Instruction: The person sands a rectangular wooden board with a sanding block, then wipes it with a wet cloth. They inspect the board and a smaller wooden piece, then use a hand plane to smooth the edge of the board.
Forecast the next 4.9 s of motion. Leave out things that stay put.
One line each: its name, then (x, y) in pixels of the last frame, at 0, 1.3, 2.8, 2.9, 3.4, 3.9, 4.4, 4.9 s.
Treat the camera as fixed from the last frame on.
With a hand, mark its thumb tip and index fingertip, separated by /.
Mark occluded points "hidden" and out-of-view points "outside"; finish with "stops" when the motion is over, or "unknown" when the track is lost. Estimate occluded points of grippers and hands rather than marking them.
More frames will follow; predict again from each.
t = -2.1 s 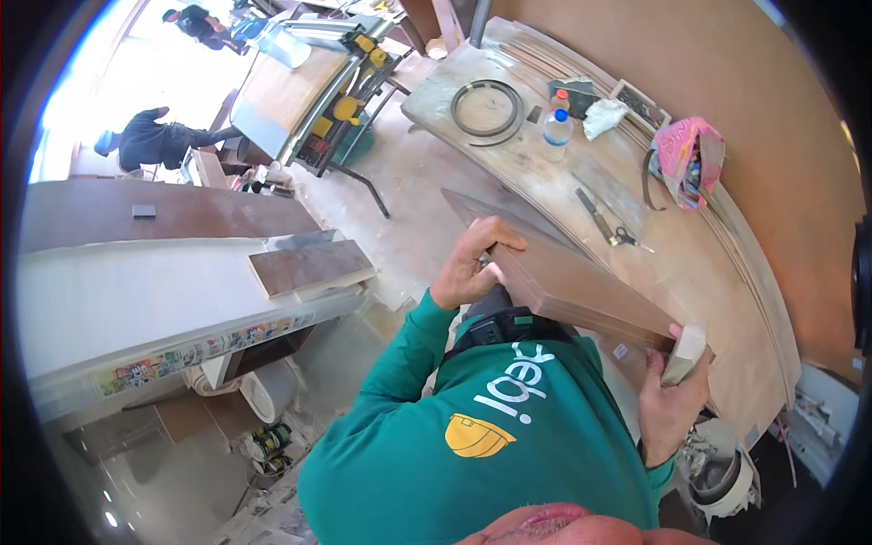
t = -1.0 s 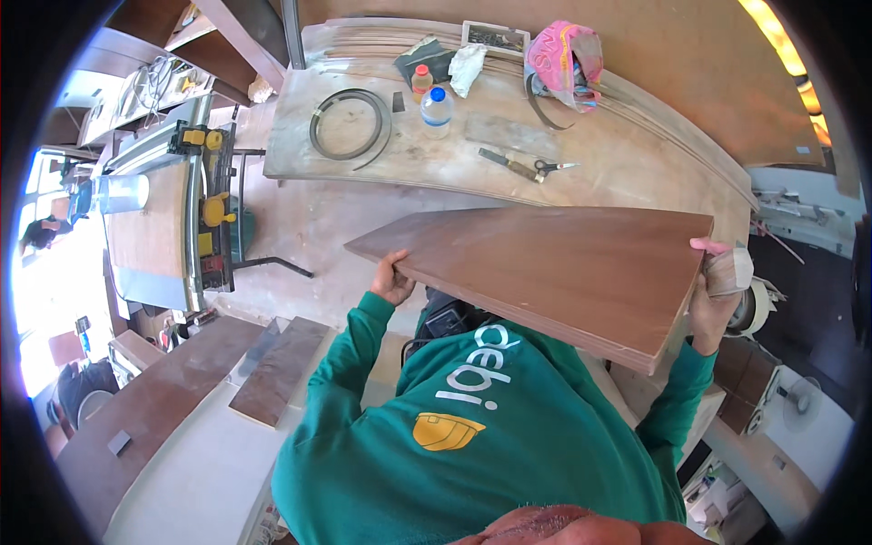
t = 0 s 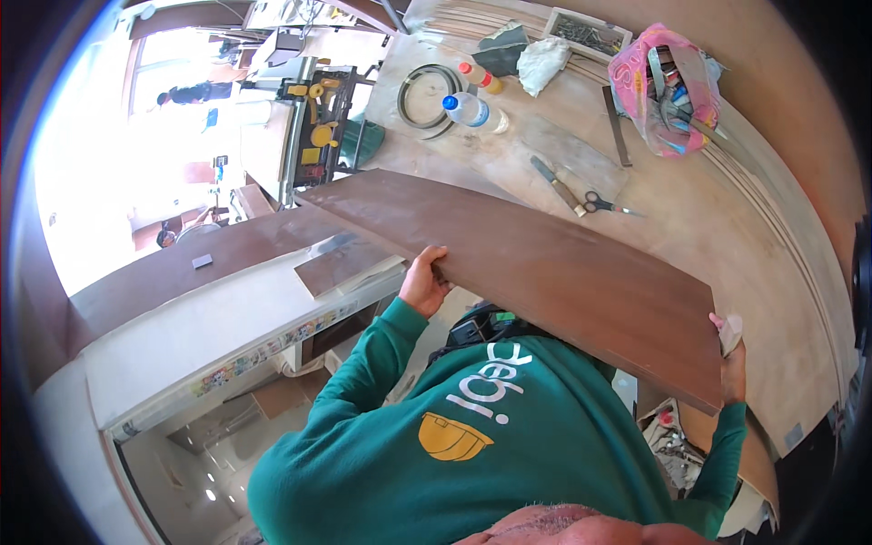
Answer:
long brown wooden board: (511, 259) (527, 239) (431, 171) (428, 170) (391, 155) (377, 158) (356, 157) (343, 159)
wooden hand plane: (730, 332) (711, 341) (571, 228) (560, 222) (414, 145) (364, 112) (323, 131) (330, 126)
left hand: (442, 247)/(449, 246) (466, 209)/(472, 214) (313, 123)/(312, 130) (310, 124)/(311, 128) (311, 121)/(317, 121) (328, 134)/(347, 129) (317, 153)/(329, 144) (306, 167)/(313, 150)
right hand: (706, 344)/(714, 318) (707, 339)/(699, 326) (570, 197)/(572, 204) (556, 191)/(556, 199) (401, 128)/(423, 128) (353, 103)/(374, 107) (316, 129)/(330, 120) (321, 123)/(343, 117)

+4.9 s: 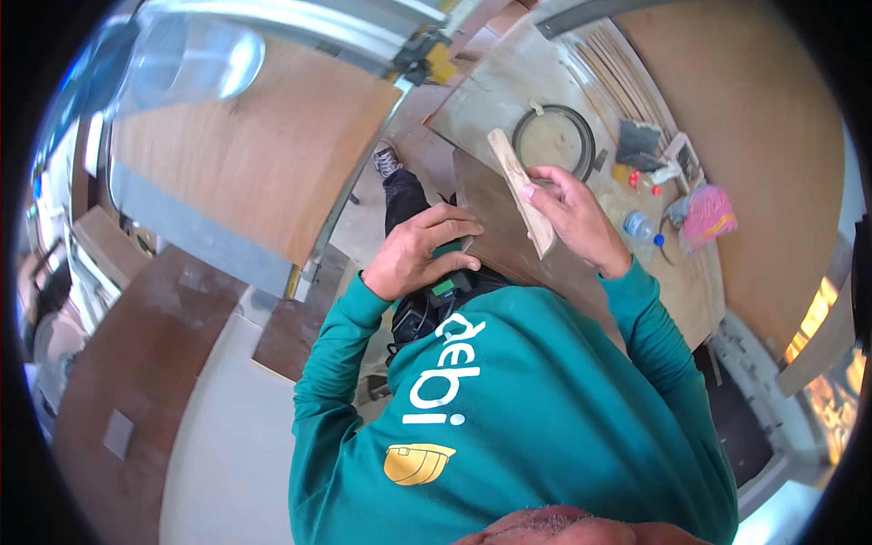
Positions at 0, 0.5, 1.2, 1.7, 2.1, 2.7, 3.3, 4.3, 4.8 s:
long brown wooden board: (552, 267) (576, 285) (538, 220) (529, 219) (535, 247) (572, 253) (572, 253) (566, 260) (567, 263)
wooden hand plane: (522, 193) (501, 220) (525, 228) (513, 213) (526, 189) (506, 175) (475, 168) (543, 164) (550, 173)
left hand: (475, 270)/(478, 229) (476, 254)/(462, 230) (507, 245)/(485, 221) (500, 251)/(478, 226) (489, 244)/(470, 211) (488, 130)/(488, 110) (464, 124)/(460, 109) (452, 257)/(460, 230) (451, 260)/(451, 232)
right hand: (527, 192)/(528, 175) (504, 219)/(499, 190) (521, 229)/(520, 199) (509, 211)/(512, 183) (517, 191)/(548, 163) (517, 169)/(512, 154) (644, 99)/(643, 88) (550, 162)/(535, 154) (559, 175)/(543, 160)

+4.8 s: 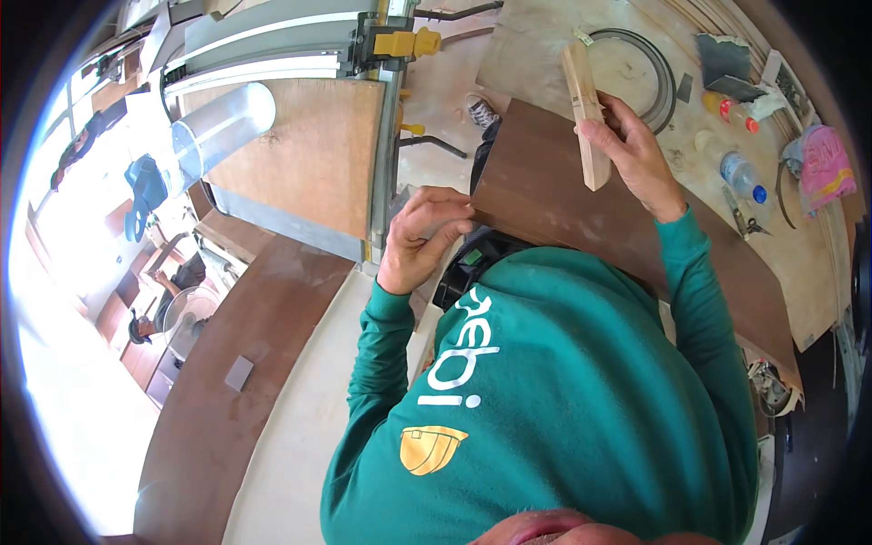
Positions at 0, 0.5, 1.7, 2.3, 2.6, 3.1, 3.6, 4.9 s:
long brown wooden board: (620, 225) (616, 239) (585, 175) (571, 179) (566, 177) (574, 195) (565, 189) (590, 231)
wooden hand plane: (586, 116) (514, 168) (530, 164) (551, 146) (554, 128) (549, 108) (534, 74) (485, 125)
left hand: (472, 228)/(468, 202) (487, 203)/(477, 190) (521, 210)/(532, 182) (513, 209)/(527, 179) (521, 208)/(529, 179) (516, 205)/(527, 177) (488, 174)/(493, 153) (389, 103)/(432, 74)
right hand: (587, 119)/(583, 101) (521, 160)/(520, 133) (514, 170)/(541, 140) (519, 133)/(543, 127) (526, 121)/(548, 116) (532, 104)/(553, 100) (535, 83)/(548, 68) (517, 121)/(499, 76)

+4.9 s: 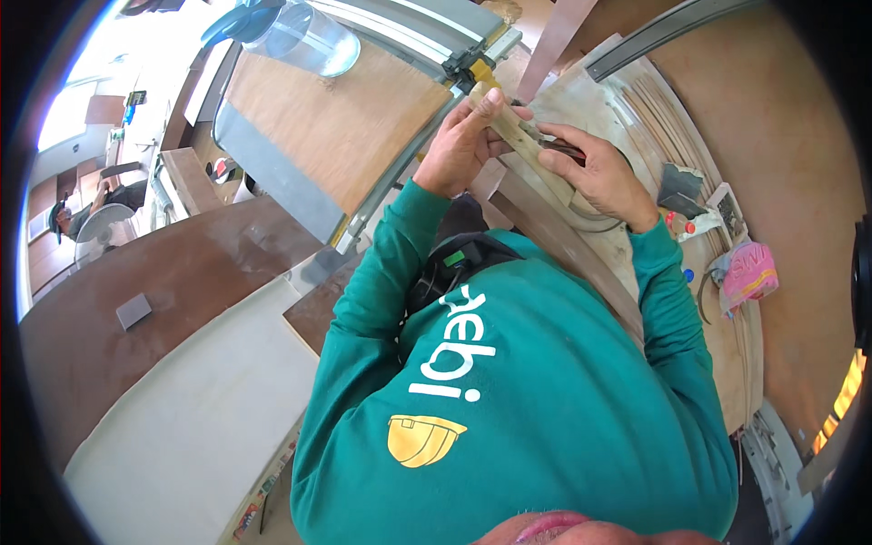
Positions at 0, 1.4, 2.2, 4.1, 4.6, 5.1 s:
long brown wooden board: (572, 252) (543, 203) stops
wooden hand plane: (529, 147) (541, 190) (546, 187) (541, 187) (533, 184) (529, 180)
left hand: (489, 95)/(510, 101) (532, 211)/(514, 210) (534, 207)/(515, 208) (535, 213)/(518, 207) (531, 218)/(516, 211) (529, 216)/(515, 211)
right hand: (555, 151)/(547, 125) (542, 188)/(545, 181) (544, 185)/(554, 178) (542, 184)/(550, 181) (531, 180)/(540, 184) (526, 173)/(537, 180)

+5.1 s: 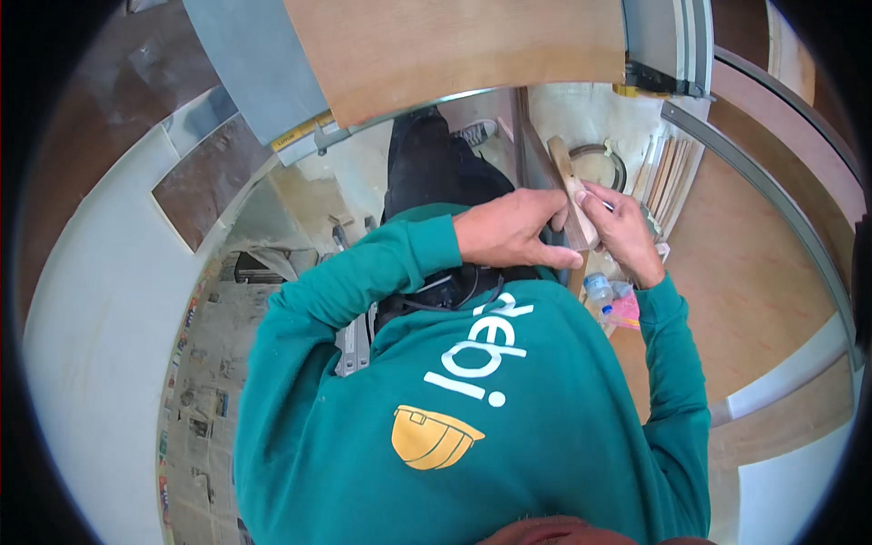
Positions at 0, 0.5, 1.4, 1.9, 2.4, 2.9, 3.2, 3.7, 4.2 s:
long brown wooden board: (575, 238) (571, 234) (539, 239) (542, 275) (566, 290) (550, 280) (555, 286) (559, 286) (578, 329)
wooden hand plane: (572, 191) (564, 174) (557, 132) (611, 218) (622, 243) (629, 251) (642, 278) (635, 263) (654, 288)
left hand: (576, 267)/(550, 227) (573, 267)/(547, 226) (552, 233)/(529, 217) (562, 170)/(533, 166) (621, 259)/(569, 225) (547, 250)/(560, 206) (535, 252)/(549, 197) (568, 227)/(583, 184) (632, 321)/(666, 287)
right hand: (584, 194)/(574, 188) (570, 172)/(564, 171) (561, 121)/(554, 134) (621, 232)/(600, 214) (625, 262)/(613, 234) (621, 276)/(624, 240) (631, 302)/(634, 266) (610, 294)/(630, 250) (619, 300)/(647, 258)

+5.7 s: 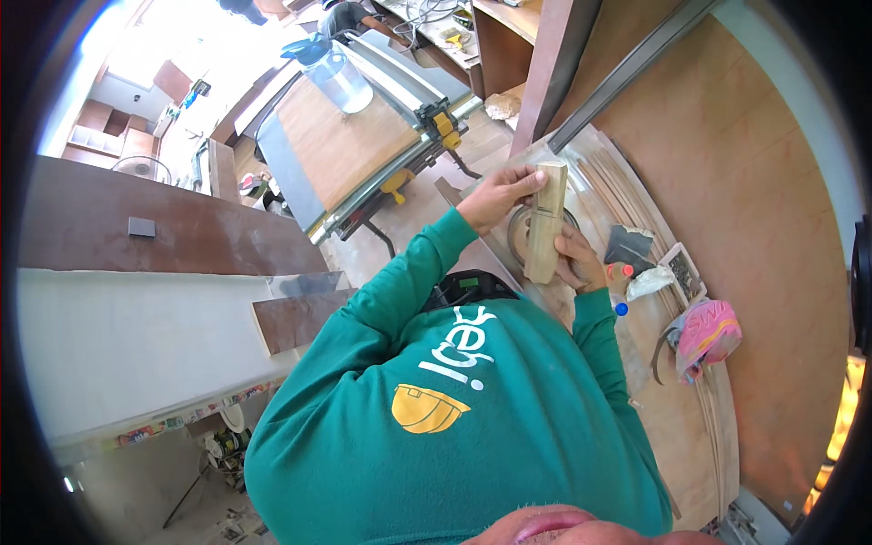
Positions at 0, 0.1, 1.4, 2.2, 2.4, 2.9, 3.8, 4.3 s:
wooden hand plane: (545, 222) (537, 222) (545, 219) (566, 258) (563, 258) (527, 240) (449, 154) (453, 158)
left hand: (539, 175)/(552, 180) (534, 173)/(544, 179) (480, 180)/(447, 149) (460, 175)/(444, 171) (449, 171)/(439, 168) (443, 188)/(441, 180) stops
right hand: (567, 232)/(534, 217) (557, 223)/(529, 215) (554, 220)/(531, 209) (555, 273)/(553, 254) (556, 264)/(556, 256) (515, 215)/(513, 222) (451, 157)/(457, 166) (460, 166)/(464, 174)

